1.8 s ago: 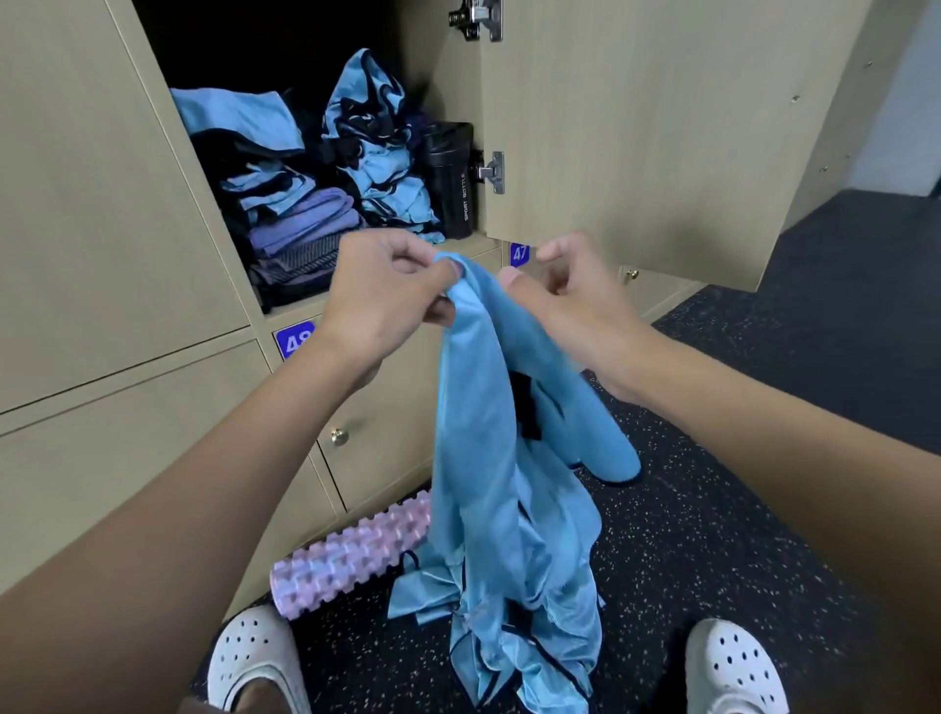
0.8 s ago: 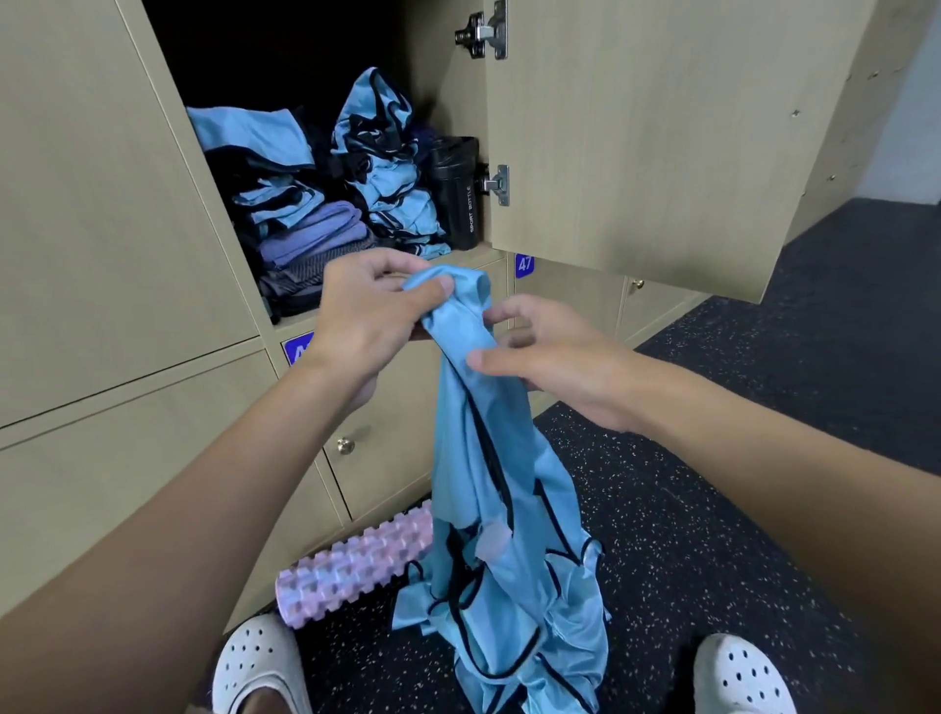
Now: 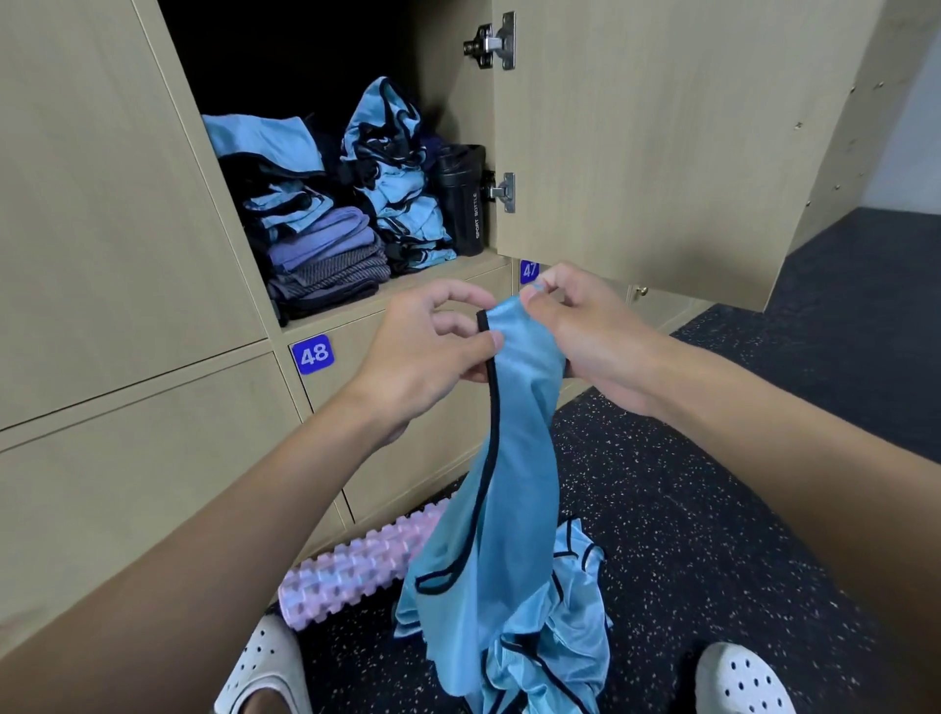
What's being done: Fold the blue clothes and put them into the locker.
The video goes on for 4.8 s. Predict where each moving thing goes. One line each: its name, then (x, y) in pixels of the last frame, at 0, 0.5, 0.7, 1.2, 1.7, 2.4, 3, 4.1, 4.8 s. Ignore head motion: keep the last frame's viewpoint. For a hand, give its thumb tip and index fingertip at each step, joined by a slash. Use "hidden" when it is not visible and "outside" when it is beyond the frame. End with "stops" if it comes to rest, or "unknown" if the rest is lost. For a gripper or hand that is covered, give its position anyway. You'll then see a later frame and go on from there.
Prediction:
light blue vest with black trim: (503, 493) (498, 485) (504, 488) (480, 492) (487, 483) (479, 467) (486, 504) (503, 506) (526, 515)
left hand: (496, 339)/(490, 309) (489, 327)/(488, 298) (493, 323)/(491, 329) (463, 272)/(487, 263) (472, 264)/(488, 260) (429, 182)/(401, 193) (432, 259)/(428, 282) (539, 371)/(543, 346) (542, 378)/(536, 319)
right hand: (513, 289)/(520, 308) (518, 311)/(516, 293) (523, 306)/(518, 287) (469, 338)/(503, 314) (506, 308)/(493, 307) (486, 357)/(485, 358) (481, 380)/(486, 381) (508, 335)/(510, 338) (521, 339)/(518, 335)

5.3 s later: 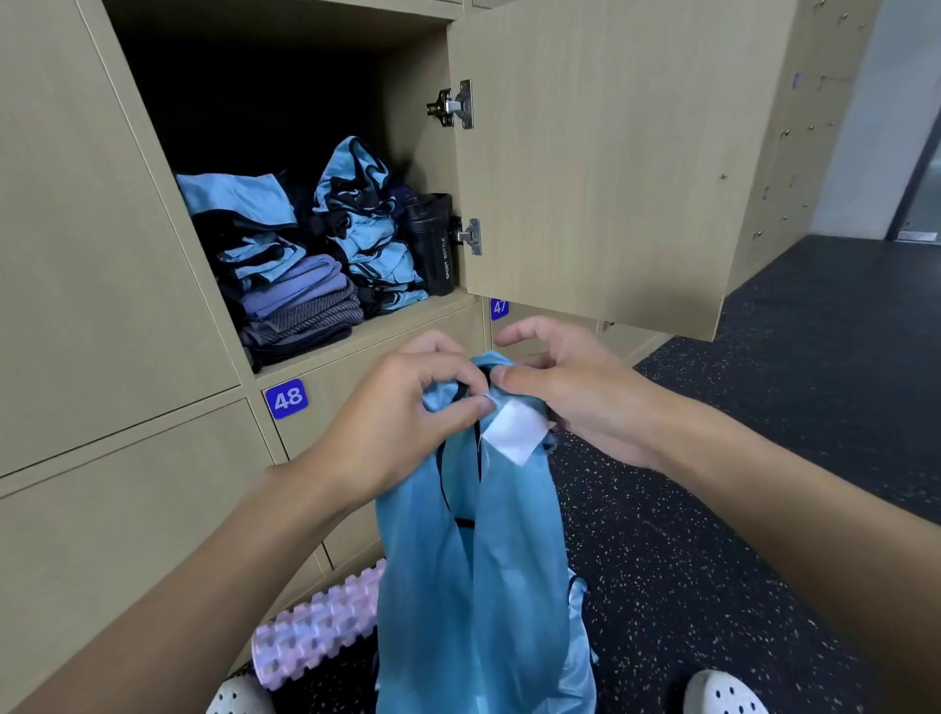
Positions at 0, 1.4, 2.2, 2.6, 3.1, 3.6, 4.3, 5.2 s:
light blue vest with black trim: (473, 552) (442, 536) (436, 544) (435, 537) (453, 534) (490, 459) (460, 425) (504, 441)
left hand: (488, 405)/(488, 405) (453, 349)/(447, 359) (471, 369)/(468, 374) (435, 346)/(456, 330) (460, 343)/(472, 272) (503, 302)/(448, 309) (402, 231)/(407, 237) (453, 312)/(399, 254)
right hand: (487, 378)/(488, 344) (488, 370)/(474, 379) (494, 378)/(475, 363) (502, 346)/(507, 359) (458, 368)/(456, 376) (471, 258)/(475, 271) (465, 235)/(477, 229) (490, 268)/(509, 213)

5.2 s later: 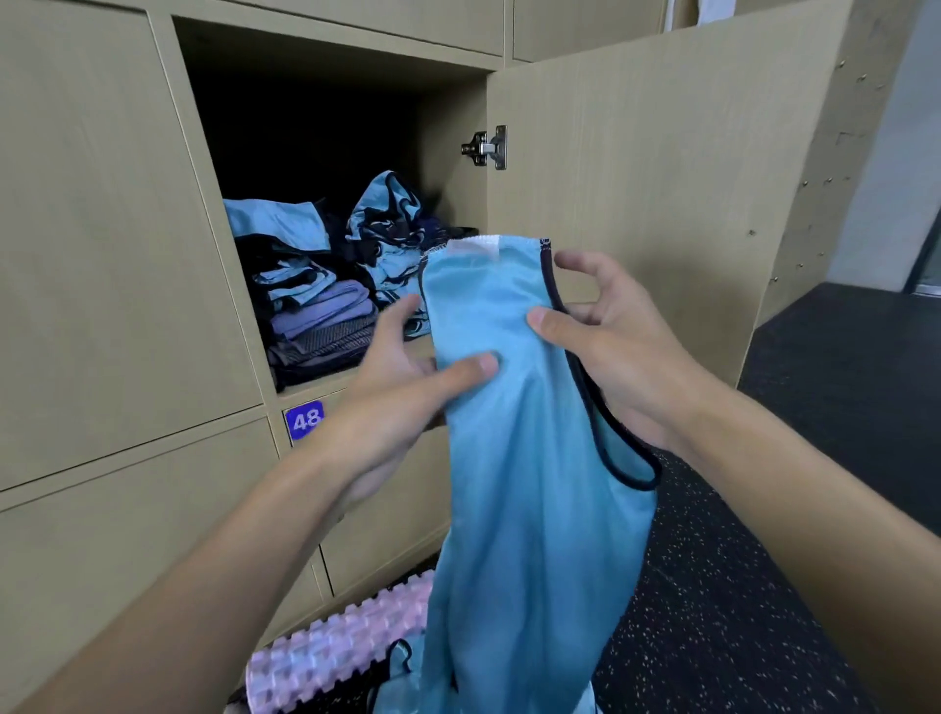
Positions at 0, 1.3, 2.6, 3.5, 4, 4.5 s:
light blue vest with black trim: (532, 486) (537, 533) (509, 511) (511, 510) (492, 546) (494, 508)
left hand: (491, 354)/(439, 293) (502, 420)/(453, 303) (487, 412)/(416, 333) (450, 400)/(438, 412) (492, 386)/(456, 362) (438, 320)/(455, 343)
right hand: (529, 314)/(549, 261) (527, 359)/(585, 259) (514, 403)/(548, 303) (530, 396)/(549, 410) (497, 422)/(459, 407) (464, 459)/(486, 356)

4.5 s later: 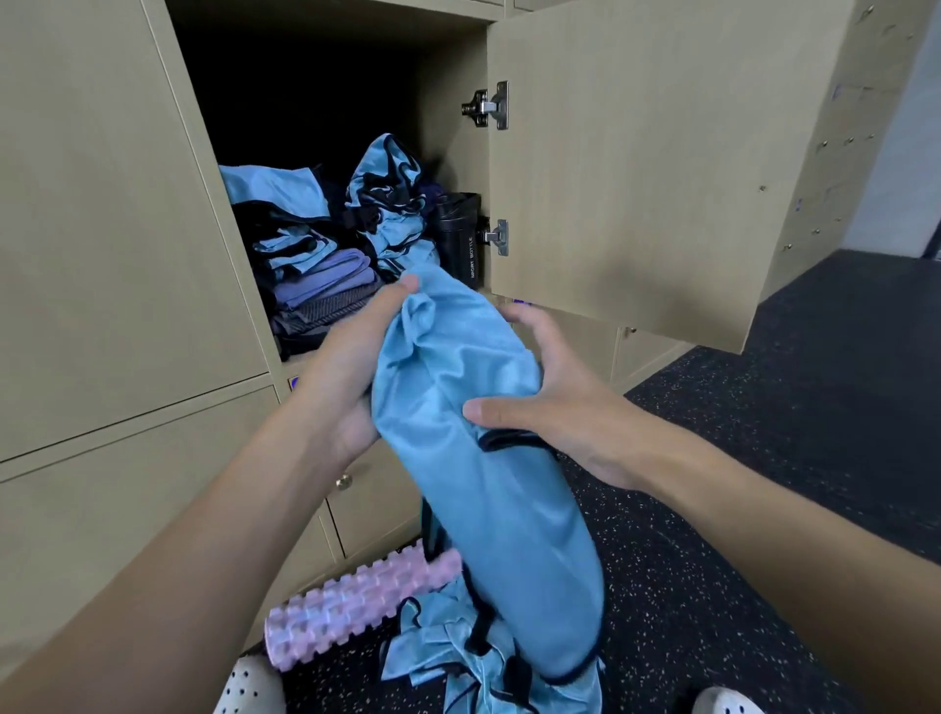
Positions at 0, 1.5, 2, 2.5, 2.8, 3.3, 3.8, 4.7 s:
light blue vest with black trim: (493, 464) (502, 361) (468, 363) (433, 301) (421, 239) (385, 163) (369, 74) (372, 159)
left hand: (435, 277)/(453, 303) (494, 361)/(406, 243) (490, 418)/(448, 253) (472, 412)/(458, 248) (450, 352)/(428, 262) (414, 248)/(416, 229) (381, 107)/(358, 72) (373, 190)/(359, 174)
right hand: (463, 416)/(484, 314) (493, 408)/(504, 264) (485, 406)/(480, 325) (459, 361)/(441, 323) (434, 303)/(417, 271) (421, 234)/(423, 183) (381, 89)/(388, 64) (377, 200)/(377, 170)

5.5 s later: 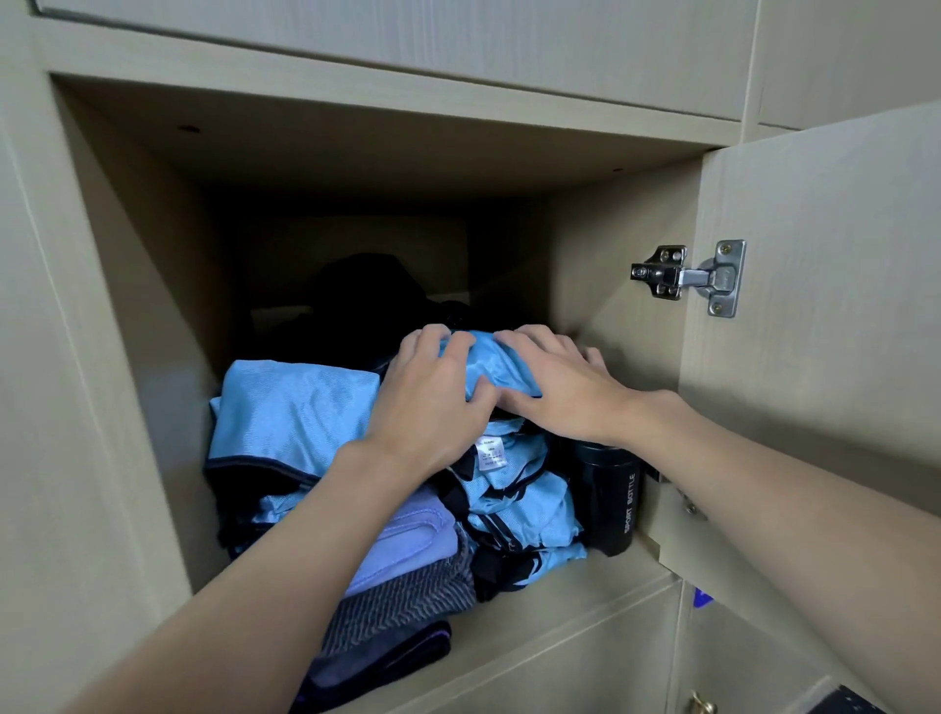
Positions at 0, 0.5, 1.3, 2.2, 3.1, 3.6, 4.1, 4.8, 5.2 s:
light blue vest with black trim: (493, 375) (493, 385) hidden hidden (489, 451) stops
left hand: (481, 371)/(466, 333) (492, 403)/(477, 372) outside outside outside unknown
right hand: (486, 386)/(493, 326) (508, 412)/(518, 346) outside outside unknown

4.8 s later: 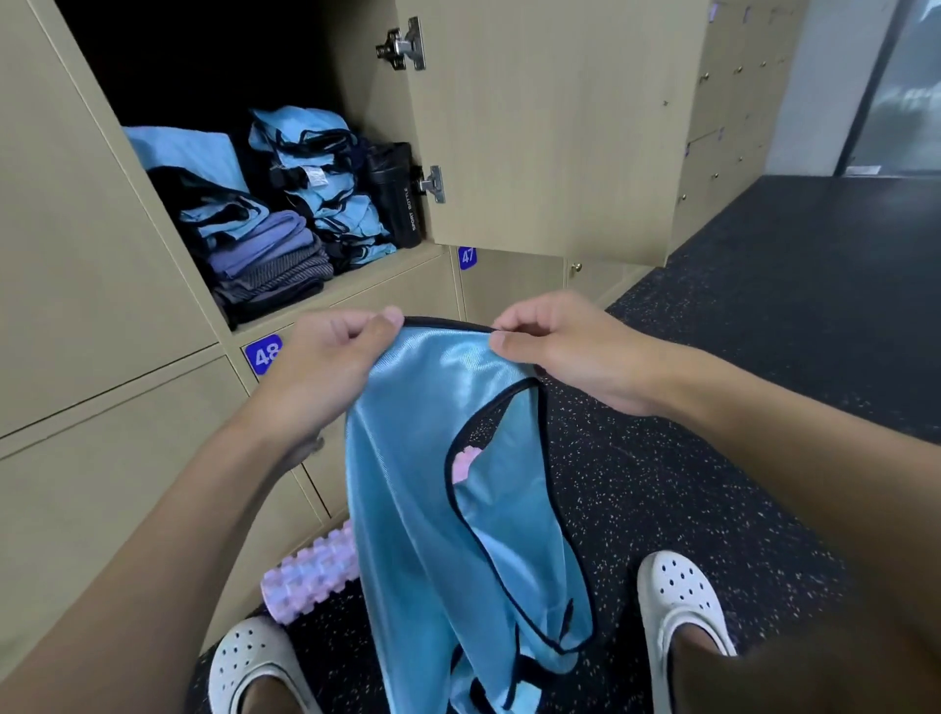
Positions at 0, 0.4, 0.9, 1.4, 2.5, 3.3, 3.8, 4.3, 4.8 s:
light blue vest with black trim: (463, 508) (495, 525) (459, 517) (487, 539) (452, 492) (453, 536) (431, 479) (404, 488) (465, 541)
left hand: (408, 304)/(405, 362) (457, 331)/(459, 372) (403, 308)/(387, 313) (457, 348)/(450, 313) (339, 265)/(342, 296) (473, 426)/(431, 406) (338, 301)/(281, 353) (379, 346)/(350, 368) (433, 355)/(414, 378)
right hand: (489, 343)/(491, 364) (476, 356)/(468, 334) (476, 347)/(494, 365) (461, 364)/(459, 369) (444, 415)/(449, 420) (444, 412)/(455, 423) (485, 406)/(491, 412) (482, 392)/(479, 406) (464, 397)/(467, 392)

